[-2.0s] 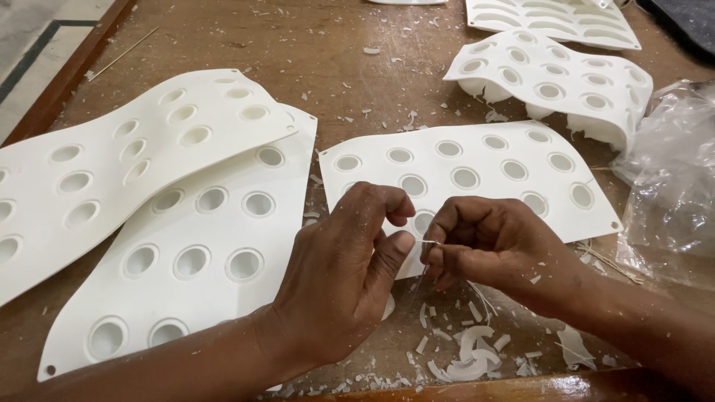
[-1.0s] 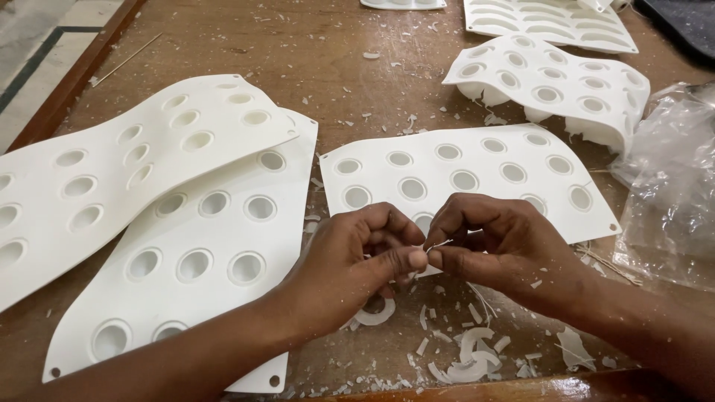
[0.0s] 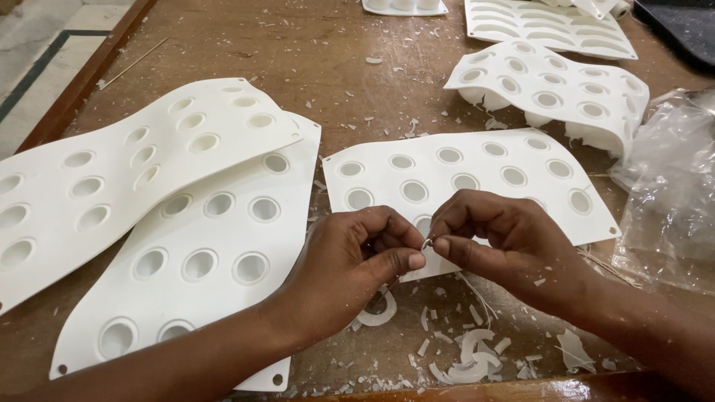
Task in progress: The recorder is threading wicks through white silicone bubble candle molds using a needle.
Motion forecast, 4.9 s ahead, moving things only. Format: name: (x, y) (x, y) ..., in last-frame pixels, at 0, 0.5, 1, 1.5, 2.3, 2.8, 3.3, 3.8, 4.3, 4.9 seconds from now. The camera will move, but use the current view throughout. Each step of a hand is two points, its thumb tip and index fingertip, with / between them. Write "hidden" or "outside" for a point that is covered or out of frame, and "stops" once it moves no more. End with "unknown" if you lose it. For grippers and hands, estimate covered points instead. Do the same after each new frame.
white silicone bubble mold: (467, 186) (467, 186) (467, 186) (467, 186) (436, 171) (460, 154) (454, 158) (442, 152) (425, 204) (433, 210)
long metal needle: (422, 249) (423, 258) (424, 231) (406, 242) (390, 205) (399, 210) (401, 210) (394, 214) hidden hidden
short white wick: (427, 243) (426, 255) hidden hidden hidden (427, 202) (421, 201) hidden hidden hidden
left hand: (420, 256)/(420, 251) (423, 267)/(419, 261) (404, 242)/(405, 237) (387, 213)/(379, 195) (364, 226)/(333, 218) (372, 221)/(365, 217) (374, 224)/(370, 223) (372, 218)/(366, 219) (350, 214)/(376, 175) (352, 245)/(377, 174)
right hand: (443, 248)/(436, 244) (436, 263)/(435, 247) (443, 244)/(436, 218) (446, 240)/(445, 227) (443, 208)/(415, 190) (438, 250)/(416, 208) (435, 240)/(416, 211) (428, 224)/(412, 205) (413, 202)/(405, 191) (403, 217)/(389, 184)

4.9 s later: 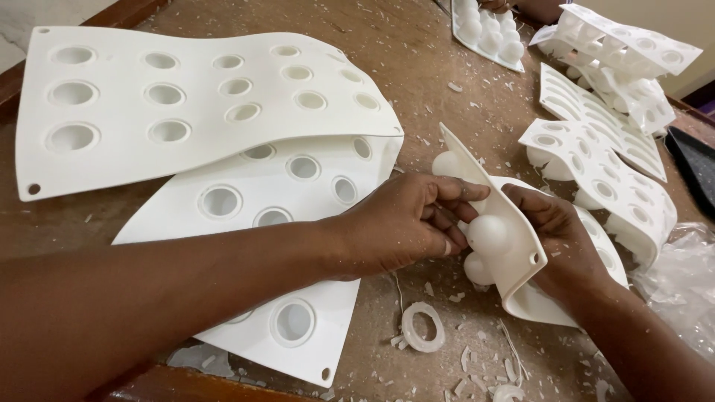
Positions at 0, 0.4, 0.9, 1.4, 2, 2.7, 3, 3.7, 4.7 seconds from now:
white silicone bubble mold: (525, 248) (528, 250) (532, 251) (569, 236) (572, 220) (568, 221) (568, 222) (571, 222) (602, 228)
left hand: (449, 251)/(491, 196) (466, 257)/(505, 181) (504, 238)/(494, 204) (531, 171)/(500, 168) (527, 147)/(497, 157) stops
right hand: (485, 243)/(479, 208) (488, 243)/(477, 204) (490, 240)/(477, 220) (534, 203)/(528, 198) (492, 249)/(488, 243) (460, 273)/(457, 262) (456, 271)/(454, 261) (518, 191)/(509, 182) (590, 183)/(590, 171)

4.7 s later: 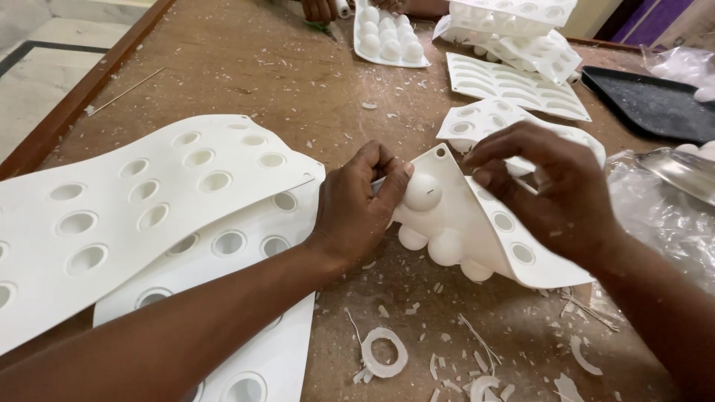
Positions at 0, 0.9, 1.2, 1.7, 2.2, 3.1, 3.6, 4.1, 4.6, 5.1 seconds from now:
white silicone bubble mold: (486, 223) (489, 230) (489, 232) (477, 240) (477, 242) (478, 242) (483, 252) stops
long metal needle: (429, 192) (488, 216) (513, 218) hidden hidden hidden (523, 154) (508, 188) (492, 225) (475, 263)
short white wick: hidden (452, 204) (443, 212) (415, 245) (415, 245) (415, 245) hidden hidden hidden hidden
left hand: (409, 164)/(394, 177) (412, 169)/(395, 180) (409, 166)/(393, 179) (414, 177)/(404, 177) (436, 190)/(421, 189) (431, 187)/(413, 184) (439, 163)/(439, 134) (455, 224)/(487, 180) (450, 231)/(447, 205) (468, 270)/(467, 262)
right hand: (478, 177)/(474, 167) (545, 209)/(556, 248) (547, 191)/(550, 207) (454, 199)/(440, 208) (445, 223)/(429, 206) (441, 231)/(448, 222) (529, 197)/(499, 179) (535, 196)/(508, 173) (479, 243)/(473, 232) (496, 269)/(500, 261)

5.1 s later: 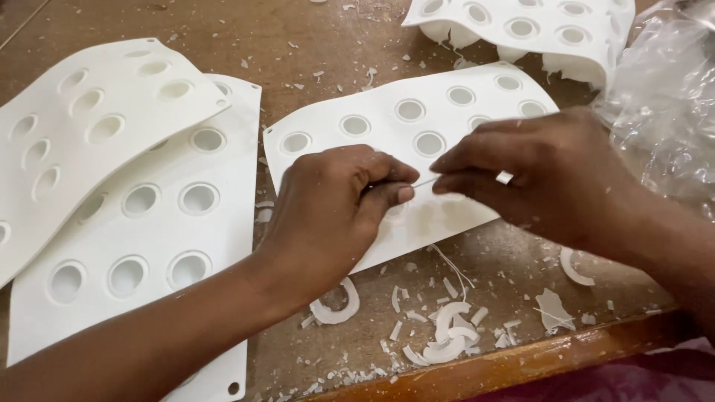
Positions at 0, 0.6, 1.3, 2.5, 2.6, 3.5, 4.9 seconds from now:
long metal needle: (425, 182) (413, 181) (398, 149) (412, 174) (410, 174) (395, 153) (390, 165)
short white wick: hidden hidden (465, 265) hidden hidden (446, 196) (433, 220)
left hand: (409, 192)/(411, 182) (389, 210)/(384, 210) (388, 193)/(399, 164) (416, 218)/(414, 213) (416, 218)/(412, 212) (402, 197)/(404, 191) (414, 203)/(408, 201)
right hand: (448, 185)/(453, 176) (495, 277)/(456, 271) (480, 271)/(477, 256) (475, 147)/(451, 134) (513, 125)/(493, 118) (449, 172)/(441, 170) (427, 212)/(429, 210)

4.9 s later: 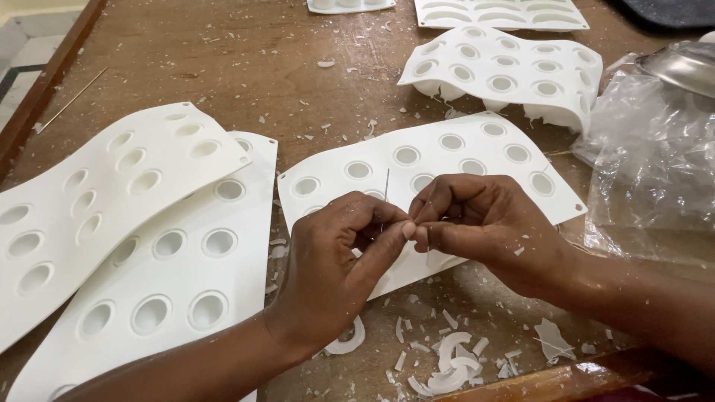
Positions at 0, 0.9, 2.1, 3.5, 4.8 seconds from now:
short white wick: (427, 243) (418, 225) (449, 229) stops
right hand: (422, 237)/(424, 235) (431, 234)/(426, 242) (438, 197)/(429, 196) (437, 201)/(431, 201) (434, 204)/(428, 199)

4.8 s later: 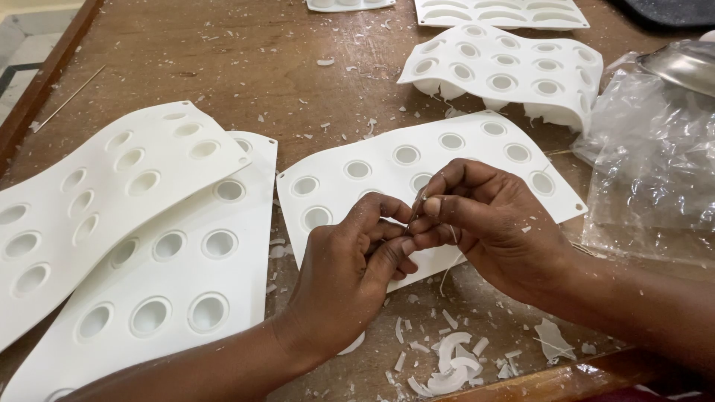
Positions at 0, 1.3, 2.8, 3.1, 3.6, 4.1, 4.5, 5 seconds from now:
short white wick: (451, 231) (454, 228) (437, 241) (432, 222) (422, 243) (408, 216) (416, 224) (417, 214)
left hand: (406, 237)/(411, 220) (405, 238)/(409, 217) (404, 229)/(405, 219) (403, 228)/(401, 226) (396, 220)/(403, 224) (393, 222)/(399, 227) (406, 225)/(403, 216) (403, 228)/(403, 224)
right hand: (434, 204)/(428, 198) (437, 201)/(430, 196) (425, 220)/(421, 230) (440, 207)/(440, 230) (415, 251)/(418, 233) (429, 225)/(426, 218) (422, 239)/(430, 175) (430, 224)/(410, 207)

